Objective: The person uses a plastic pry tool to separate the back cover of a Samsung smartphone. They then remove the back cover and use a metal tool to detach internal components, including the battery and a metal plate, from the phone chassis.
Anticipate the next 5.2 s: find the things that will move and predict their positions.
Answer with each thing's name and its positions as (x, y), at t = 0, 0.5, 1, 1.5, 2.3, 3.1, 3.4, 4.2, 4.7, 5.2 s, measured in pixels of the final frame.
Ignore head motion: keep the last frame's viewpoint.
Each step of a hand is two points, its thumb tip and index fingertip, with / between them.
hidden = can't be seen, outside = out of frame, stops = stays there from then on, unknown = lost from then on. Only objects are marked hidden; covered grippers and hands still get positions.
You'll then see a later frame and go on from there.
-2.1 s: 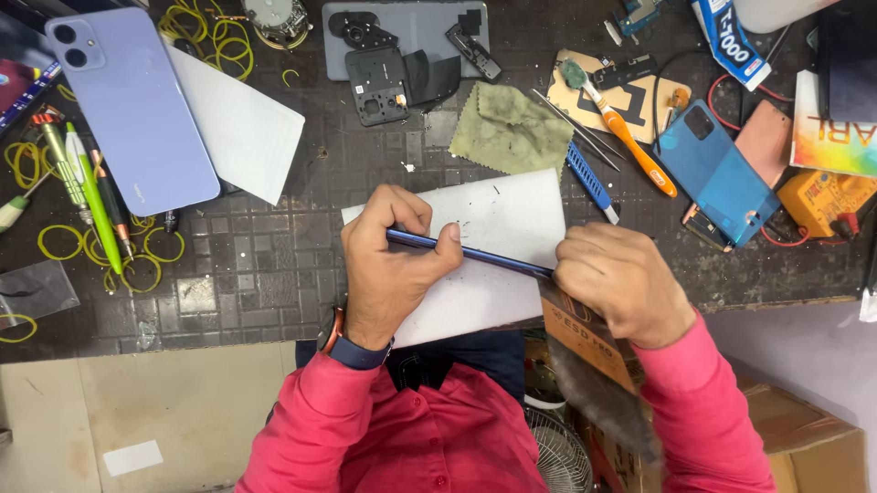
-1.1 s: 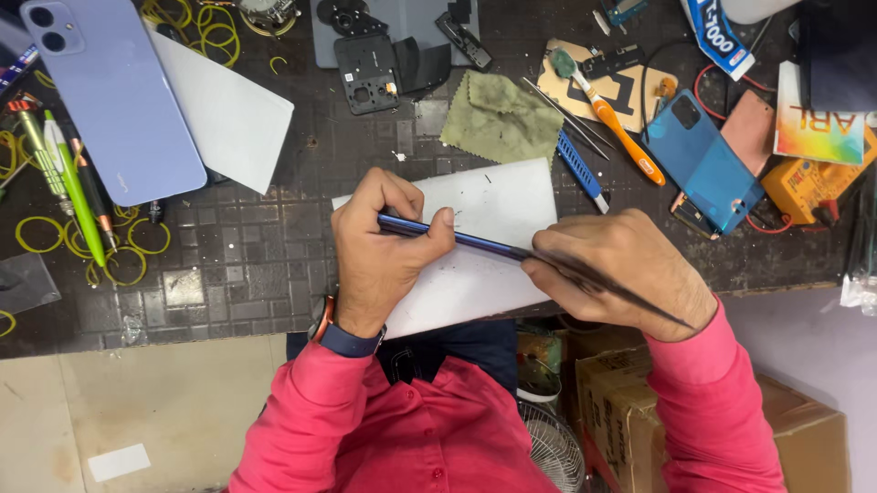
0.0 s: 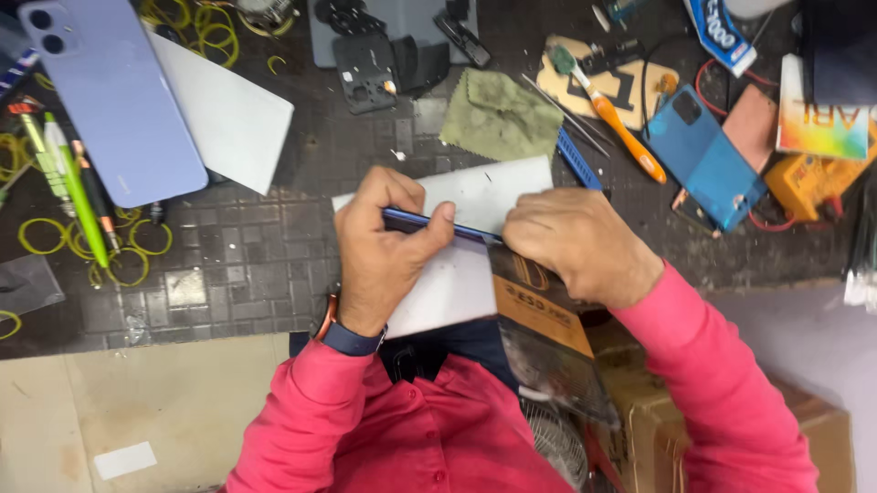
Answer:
blue Samsung smartphone: (463, 233) (458, 230) (422, 228) (427, 226) (474, 230) (474, 238) (486, 246) (484, 253) (494, 255) (508, 274)
black and orange plastic pry sheet: (548, 336) (517, 322) (458, 317) (490, 302) (649, 276) (624, 336) (493, 258) (497, 152) (607, 304) (726, 333)
left hand: (452, 208)/(407, 214) (456, 241)/(402, 201) (432, 223)/(411, 210) (437, 234)/(408, 208) (464, 238)/(411, 201) (409, 206)/(398, 207) (446, 248)/(404, 192) (531, 283)/(458, 217) (532, 284)/(444, 225) (515, 293)/(461, 273)
right hand: (520, 269)/(528, 245) (506, 259)/(519, 237) (462, 250)/(474, 233) (483, 244)/(496, 237) (543, 266)/(567, 251) (533, 282)/(577, 241) (558, 259)/(595, 246) (564, 251)/(569, 233) (570, 287)/(595, 275) (567, 283)/(591, 284)

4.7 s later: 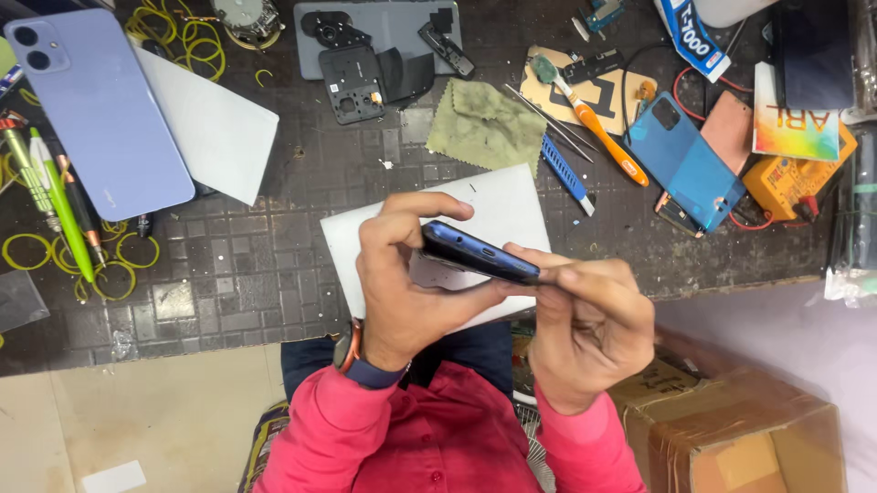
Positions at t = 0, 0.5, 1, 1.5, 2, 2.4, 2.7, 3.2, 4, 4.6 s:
blue Samsung smartphone: (477, 255) (492, 273) (469, 259) (471, 246) (467, 247) (464, 233) (457, 221) (460, 231) (470, 231) (456, 225)
black and orange plastic pry sheet: (589, 299) (708, 323) (681, 302) (656, 292) (684, 320) (687, 282) (659, 264) (643, 275) (723, 261) (651, 236)
left hand: (517, 282)/(427, 226) (500, 292)/(444, 274) (473, 286)/(425, 258) (451, 273)/(420, 248) (448, 276)/(420, 250) (448, 263)/(414, 231) (442, 255)/(403, 222) (455, 248)/(418, 218) (462, 248)/(435, 220) (451, 239)/(420, 209)
right hand: (552, 283)/(577, 270) (550, 279)/(575, 280) (532, 276)/(556, 270) (534, 273)/(562, 265) (542, 275)/(581, 271) (526, 257)/(572, 255) (549, 249)/(593, 233) (527, 249)/(536, 252) (554, 238)/(554, 231) (512, 242)/(515, 237)

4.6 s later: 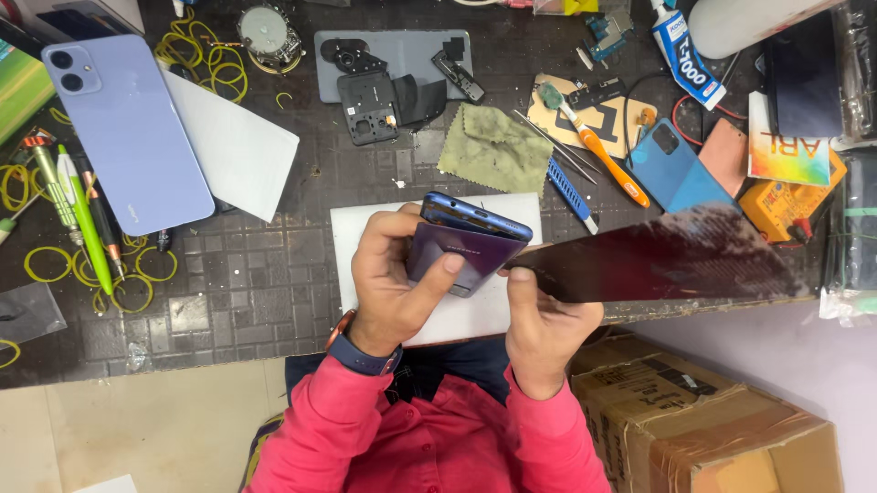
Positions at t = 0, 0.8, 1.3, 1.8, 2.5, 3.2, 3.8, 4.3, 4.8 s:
blue Samsung smartphone: (465, 246) (432, 236) (402, 250) (417, 257) (375, 257) (369, 241) (384, 254) (467, 251) (483, 257)
black and orange plastic pry sheet: (651, 260) (605, 278) (579, 298) (583, 338) (546, 364) (570, 345) (611, 352) (496, 384) (569, 370)
left hand: (459, 260)/(430, 230) (479, 282)/(395, 213) (468, 288)/(372, 225) (466, 301)/(390, 227) (447, 284)/(352, 240) (429, 266)/(334, 213) (455, 281)/(358, 233) (499, 295)/(458, 245) (510, 298)/(480, 255)
right hand: (517, 263)/(520, 258) (487, 284)/(498, 270) (467, 300)/(477, 285) (458, 306)/(470, 301) (447, 296)/(458, 292) (445, 288)/(458, 284) (459, 288)/(473, 286) (475, 299)/(488, 272) (503, 293)/(522, 258)

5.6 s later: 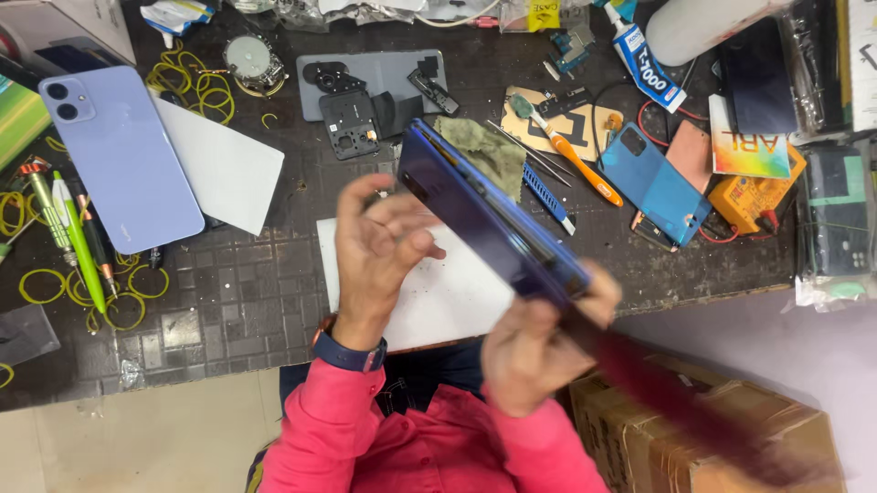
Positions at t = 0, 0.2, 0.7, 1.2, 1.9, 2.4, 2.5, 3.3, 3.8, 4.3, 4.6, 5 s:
blue Samsung smartphone: (491, 212) (429, 236) (395, 249) (402, 273) (415, 283) (419, 289) (418, 287) (449, 319) (458, 290) (462, 287) (460, 285) (452, 280)
black and orange plastic pry sheet: (671, 397) (546, 400) (559, 355) (619, 392) (613, 394) (566, 378) (586, 390) (576, 386) (618, 389) (626, 385) (638, 377) (618, 386)
left hand: (423, 239)/(389, 180) (400, 245)/(393, 190) (411, 249)/(337, 189) (465, 304)/(379, 192) (476, 320)/(404, 219) (482, 313)/(405, 224) (481, 315)/(407, 223) (491, 328)/(441, 255) (501, 311)/(413, 208) (507, 301)/(446, 215) stops
right hand: (541, 306)/(549, 282) (457, 313)/(475, 305) (481, 325)/(471, 307) (501, 332)/(519, 312) (493, 332)/(514, 315) (488, 322)/(511, 311) (484, 325)/(511, 313) (497, 340)/(521, 325) (502, 311)/(526, 309) (495, 301)/(524, 295) (489, 298)/(517, 293) (468, 293)/(500, 294)

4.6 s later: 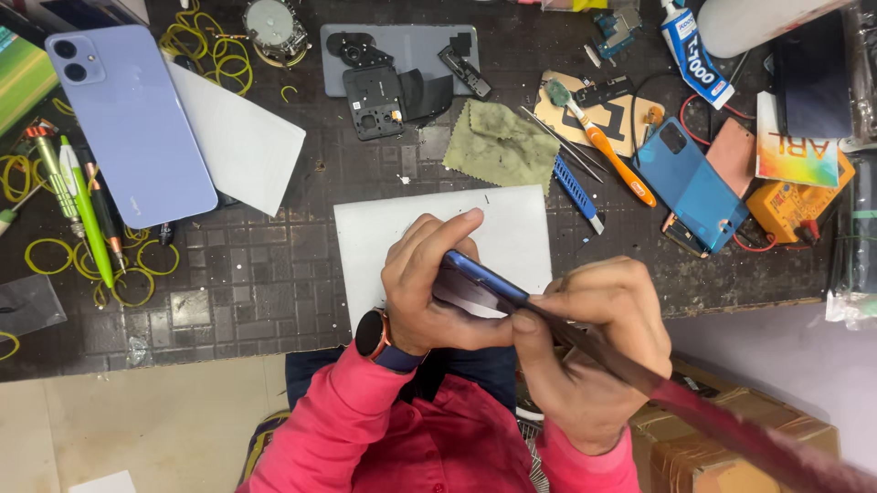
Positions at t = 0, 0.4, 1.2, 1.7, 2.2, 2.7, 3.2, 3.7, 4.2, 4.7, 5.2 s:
blue Samsung smartphone: (482, 283) (474, 278) (463, 273) (455, 272) (458, 274) (474, 278) (472, 281) (482, 276) (520, 265) (536, 242) (389, 242)
black and orange plastic pry sheet: (678, 401) (655, 409) (656, 393) (631, 365) (697, 355) (712, 324) (579, 352) (489, 374) (735, 263) (787, 286) (594, 281)
left hand: (531, 303)/(471, 209) (530, 301)/(475, 214) (510, 279)/(470, 213) (496, 271)/(471, 213) (527, 300)/(451, 197) (529, 312)/(456, 200) (531, 316)/(439, 248) (501, 284)/(460, 235) (543, 298)/(506, 205) (468, 264)/(436, 168) (323, 239)/(372, 192)
right hand: (514, 301)/(546, 299) (492, 294)/(527, 298) (474, 281)/(509, 294) (449, 272)/(481, 271) (527, 296)/(524, 274) (538, 309)/(539, 274) (503, 304)/(520, 296) (483, 298)/(524, 296) (561, 256)/(612, 237) (663, 268)/(648, 229) (508, 288)/(523, 259)

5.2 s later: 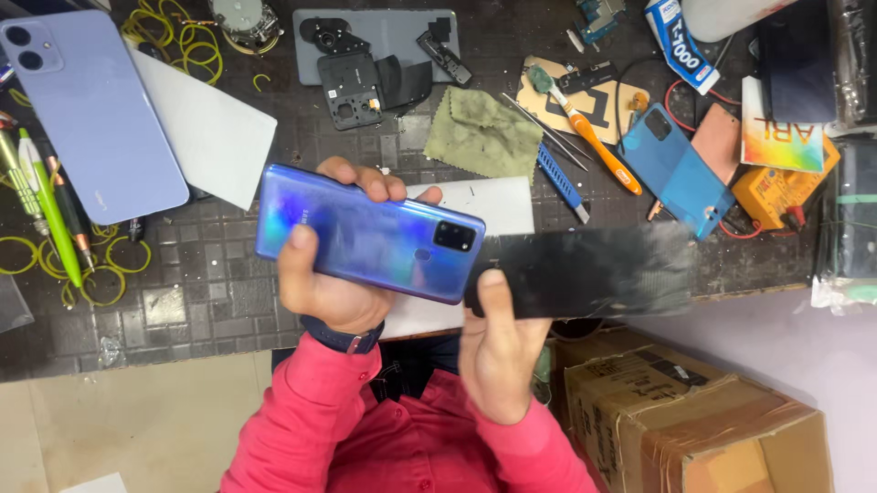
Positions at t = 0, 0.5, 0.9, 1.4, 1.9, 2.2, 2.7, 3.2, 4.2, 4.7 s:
blue Samsung smartphone: (370, 236) (373, 238) (372, 240) (377, 241) (383, 243) (387, 242) (394, 239) (401, 227) (409, 238) (419, 237)
black and orange plastic pry sheet: (582, 273) (588, 293) (605, 279) (609, 292) (607, 263) (606, 238) (592, 231) (587, 258) (541, 230) (564, 219)
left hand: (299, 234)/(353, 183) (265, 239)/(359, 191) (265, 239)/(365, 201) (271, 243)/(367, 207) (254, 236)/(388, 195) (245, 221)/(381, 174) (275, 193)/(400, 169) (288, 168)/(424, 168) (322, 159)/(444, 173) (333, 158)/(452, 178)
right hand: (495, 280)/(510, 250) (499, 274)/(498, 277) (505, 274)/(501, 271) (506, 277)/(504, 274) (506, 284)/(502, 286) (515, 291)/(514, 275) (514, 295)/(510, 272) (500, 299)/(490, 292) (485, 296)/(485, 271) (496, 281)/(488, 285)

